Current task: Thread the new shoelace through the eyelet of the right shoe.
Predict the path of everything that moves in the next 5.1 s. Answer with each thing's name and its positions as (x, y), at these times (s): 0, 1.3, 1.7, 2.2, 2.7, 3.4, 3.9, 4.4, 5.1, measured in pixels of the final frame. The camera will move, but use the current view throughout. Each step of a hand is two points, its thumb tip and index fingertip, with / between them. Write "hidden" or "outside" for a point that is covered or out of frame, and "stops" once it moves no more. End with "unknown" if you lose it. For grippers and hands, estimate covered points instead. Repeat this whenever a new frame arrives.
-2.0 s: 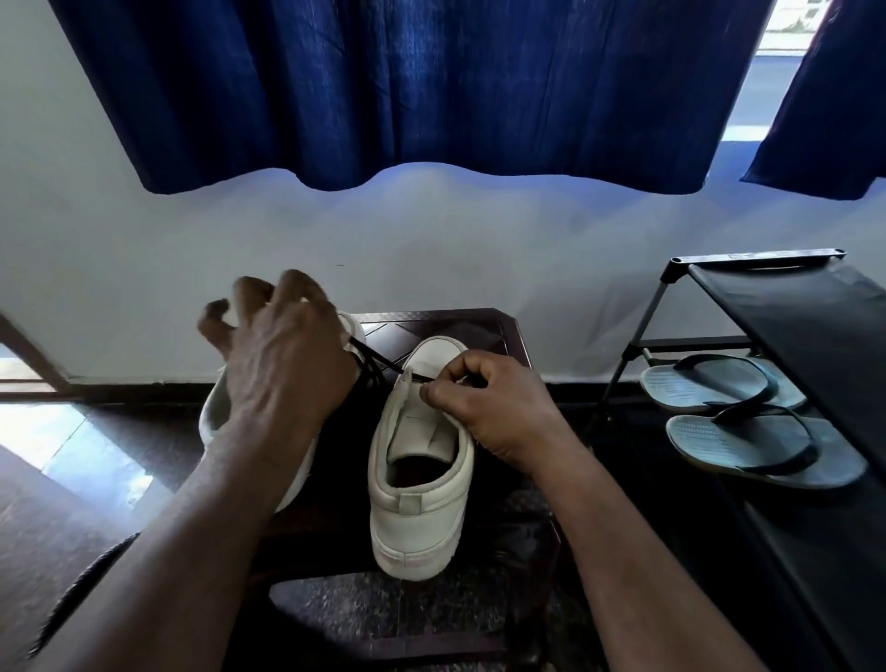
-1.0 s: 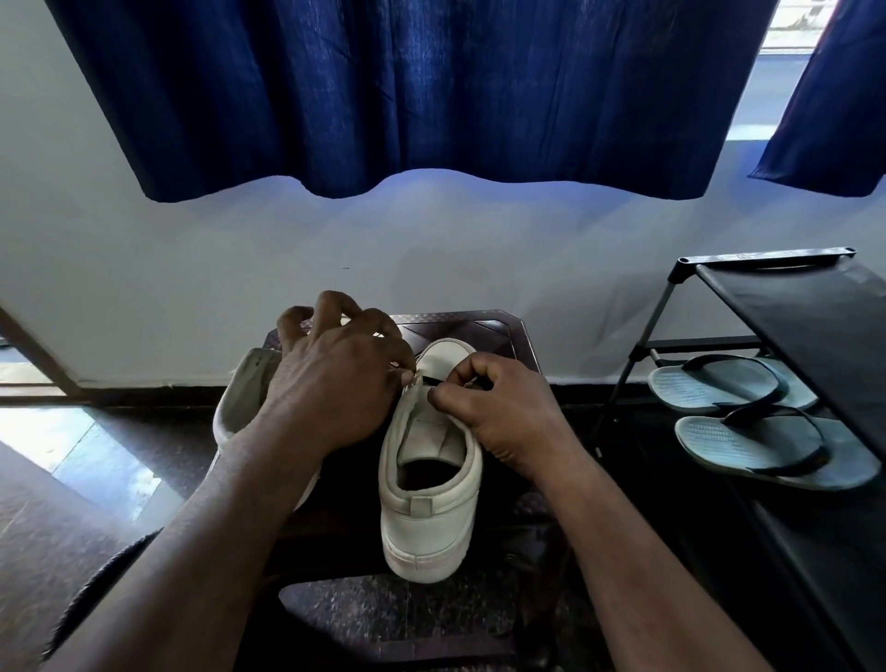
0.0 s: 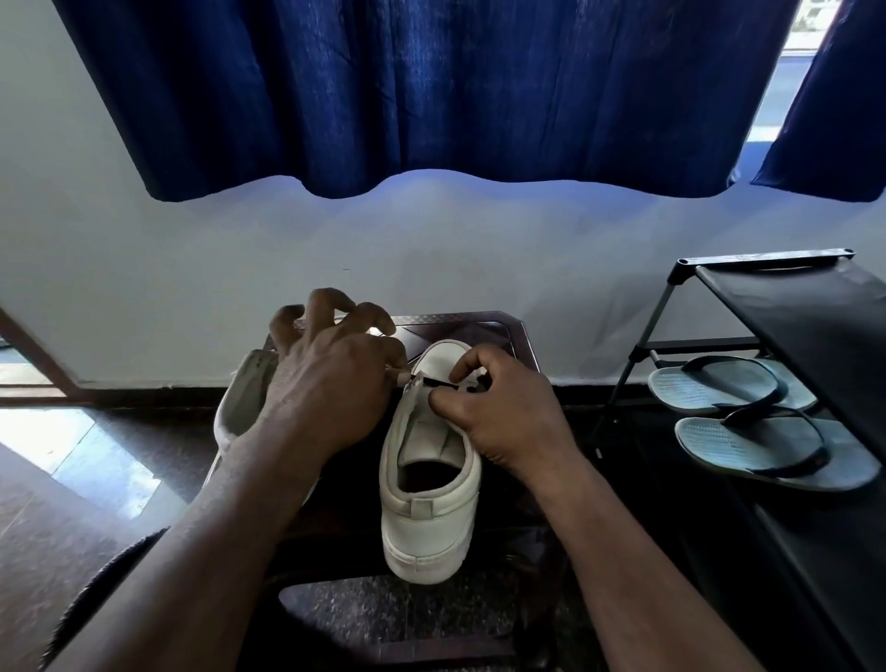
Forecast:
black shoelace: (436, 384) (427, 396) (412, 421) (426, 402) (483, 390) (504, 363) (532, 331) (440, 406) hidden
white sneaker: (431, 468) (426, 492) (426, 492) (426, 492) (442, 493) (460, 487) (462, 486) (404, 469) (404, 469)
left hand: (407, 368)/(406, 366) outside outside (330, 248)/(304, 163) (480, 386)/(436, 381) (451, 385)/(427, 384) (449, 387)/(429, 387) (427, 115)/(442, 148) unknown
right hand: (432, 392)/(452, 382) outside outside (666, 177)/(578, 166) (489, 399)/(486, 414) (561, 319)/(557, 339) (607, 271)/(596, 298) outside unknown

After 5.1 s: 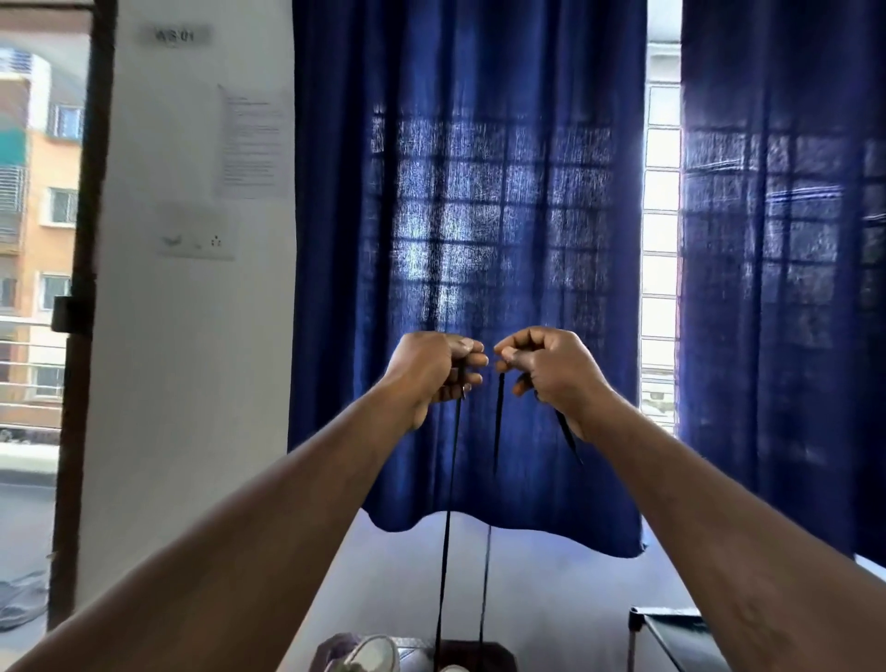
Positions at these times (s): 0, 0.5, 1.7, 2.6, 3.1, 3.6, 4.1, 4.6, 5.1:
black shoelace: (450, 506) (478, 617) outside outside (485, 486) (486, 426) (491, 422) (493, 426) (496, 412)
left hand: (462, 350)/(479, 351) (421, 522)/(449, 504) (395, 656)/(402, 646) (394, 560)/(417, 560) (444, 350)/(456, 346) (462, 299)/(472, 302) (463, 279)/(472, 289) (477, 272)/(488, 287) (477, 242)/(497, 242)
right hand: (512, 352)/(503, 355) (493, 506)/(489, 513) outside (484, 614)/(471, 607) (502, 344)/(499, 347) (507, 308)/(498, 303) (508, 297)/(511, 295) (511, 294)/(504, 285) (515, 276)/(506, 268)

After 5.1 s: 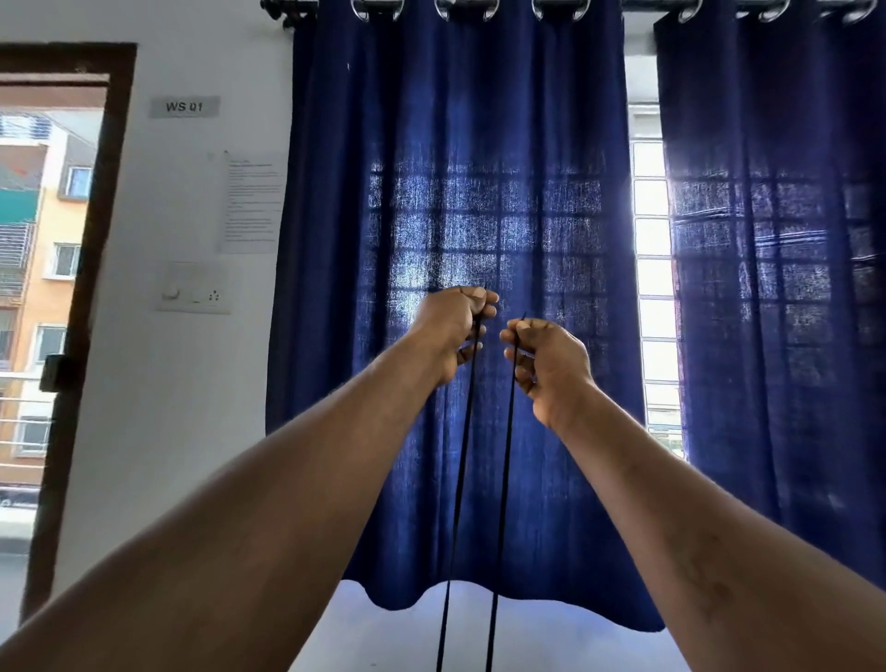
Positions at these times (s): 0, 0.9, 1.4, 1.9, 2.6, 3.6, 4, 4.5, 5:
black shoelace: (505, 478) outside outside outside outside (435, 452) (432, 455) (423, 464) (420, 462)
left hand: (478, 299)/(499, 299) outside outside outside (467, 582)/(458, 562) (440, 324)/(454, 318) (433, 323)/(443, 320) (422, 325)/(434, 317) (419, 324)/(429, 317)
right hand: (518, 331)/(509, 324) outside outside outside (507, 578)/(509, 563) (463, 322)/(457, 315) (451, 327)/(446, 316) (441, 325)/(433, 318) (436, 324)/(428, 316)

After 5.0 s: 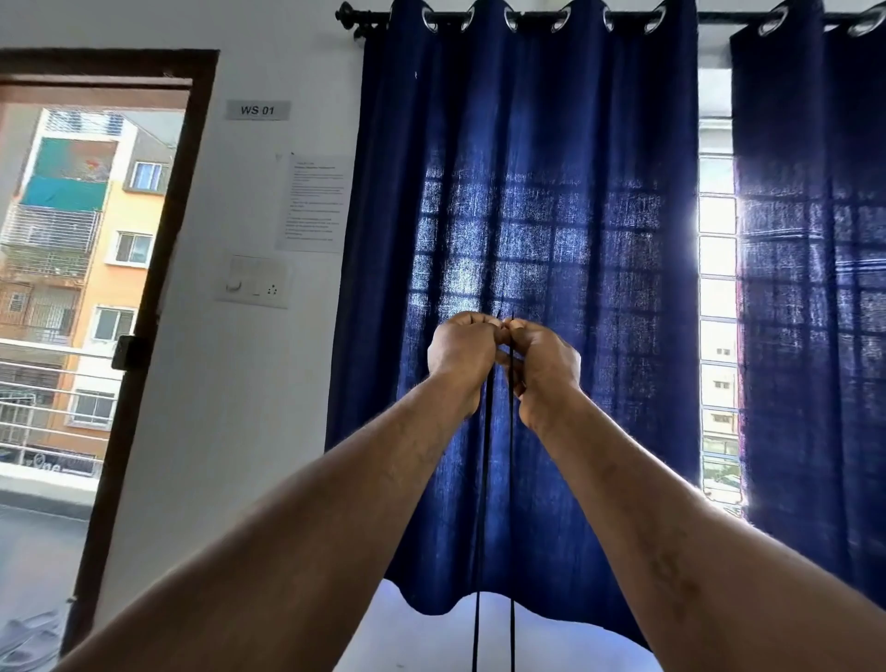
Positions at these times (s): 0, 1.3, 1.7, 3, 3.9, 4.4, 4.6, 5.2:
black shoelace: (485, 471) outside outside outside outside outside outside outside
left hand: (490, 333)/(501, 326) outside outside outside outside outside outside outside
right hand: (508, 334)/(501, 326) outside outside outside outside outside outside outside

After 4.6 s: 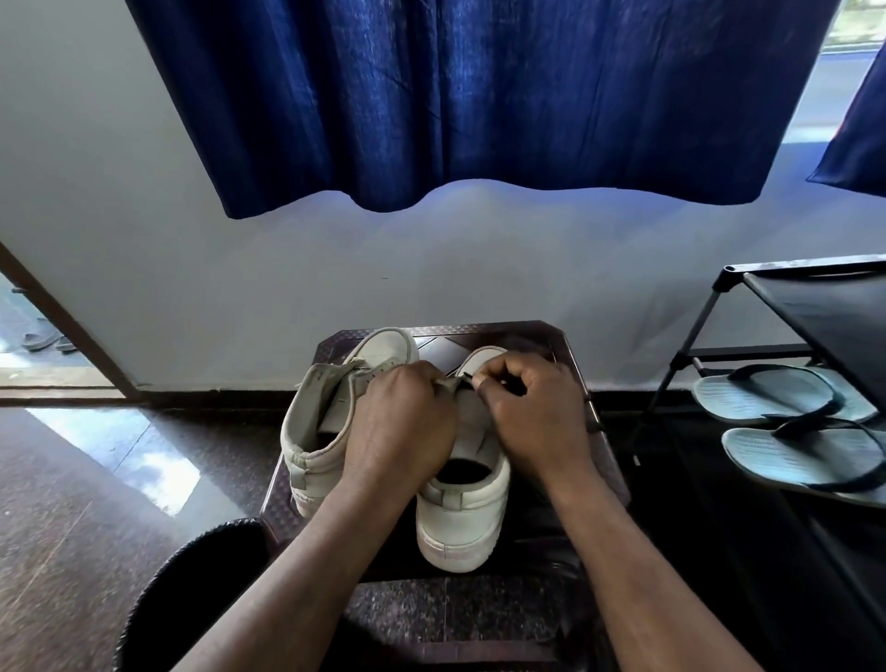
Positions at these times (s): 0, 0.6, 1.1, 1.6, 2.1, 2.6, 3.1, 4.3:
black shoelace: (469, 380) (477, 386) (476, 392) (473, 403) (472, 397) (478, 400) (487, 394) (500, 395)
white sneaker: (465, 470) (464, 468) (466, 474) (482, 484) (483, 483) (488, 483) stops
left hand: (434, 382)/(449, 381) (460, 384)/(466, 393) (465, 390)/(469, 398) (467, 400)/(467, 407) (463, 385)/(460, 409) (456, 398)/(450, 407) (425, 416)/(428, 423) (467, 390)/(459, 405)
right hand: (478, 374)/(473, 379) (481, 389)/(476, 381) (477, 390)/(479, 405) (468, 399)/(475, 410) (477, 400)/(479, 411) (485, 387)/(481, 406) (500, 372)/(493, 387) (524, 336)/(510, 354)

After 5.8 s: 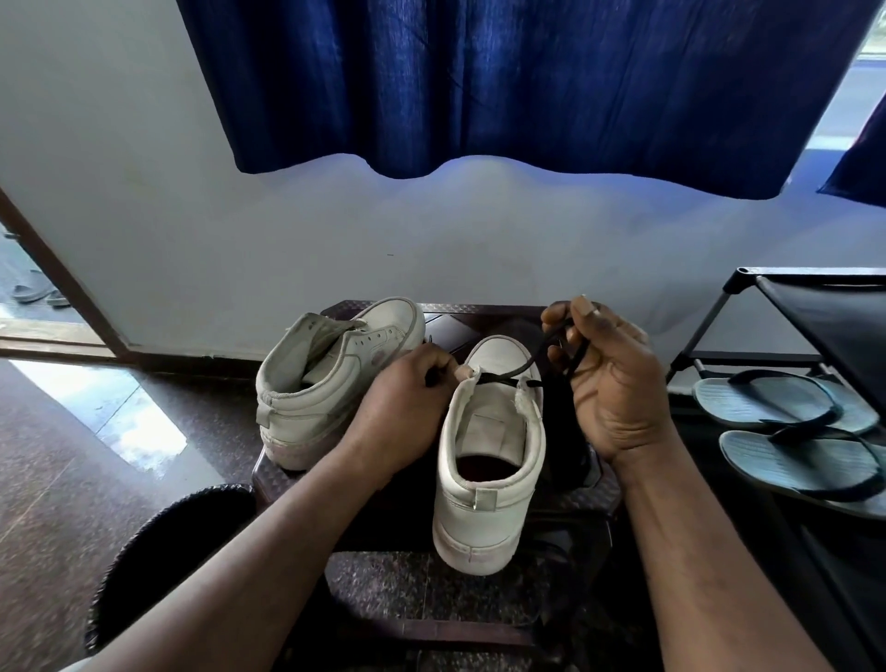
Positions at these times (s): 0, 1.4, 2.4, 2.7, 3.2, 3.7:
black shoelace: (518, 371) (516, 375) (496, 371) (497, 376) (491, 377) (485, 375)
left hand: (469, 370)/(464, 380) (456, 375)/(461, 382) (418, 389)/(421, 397) (449, 380)/(455, 383) (455, 367)/(456, 371) (455, 371)/(458, 380)
right hand: (579, 300)/(550, 317) (579, 295)/(556, 319) (527, 316)/(520, 337) (506, 340)/(502, 355) (492, 351)/(495, 366) (490, 354)/(491, 368)

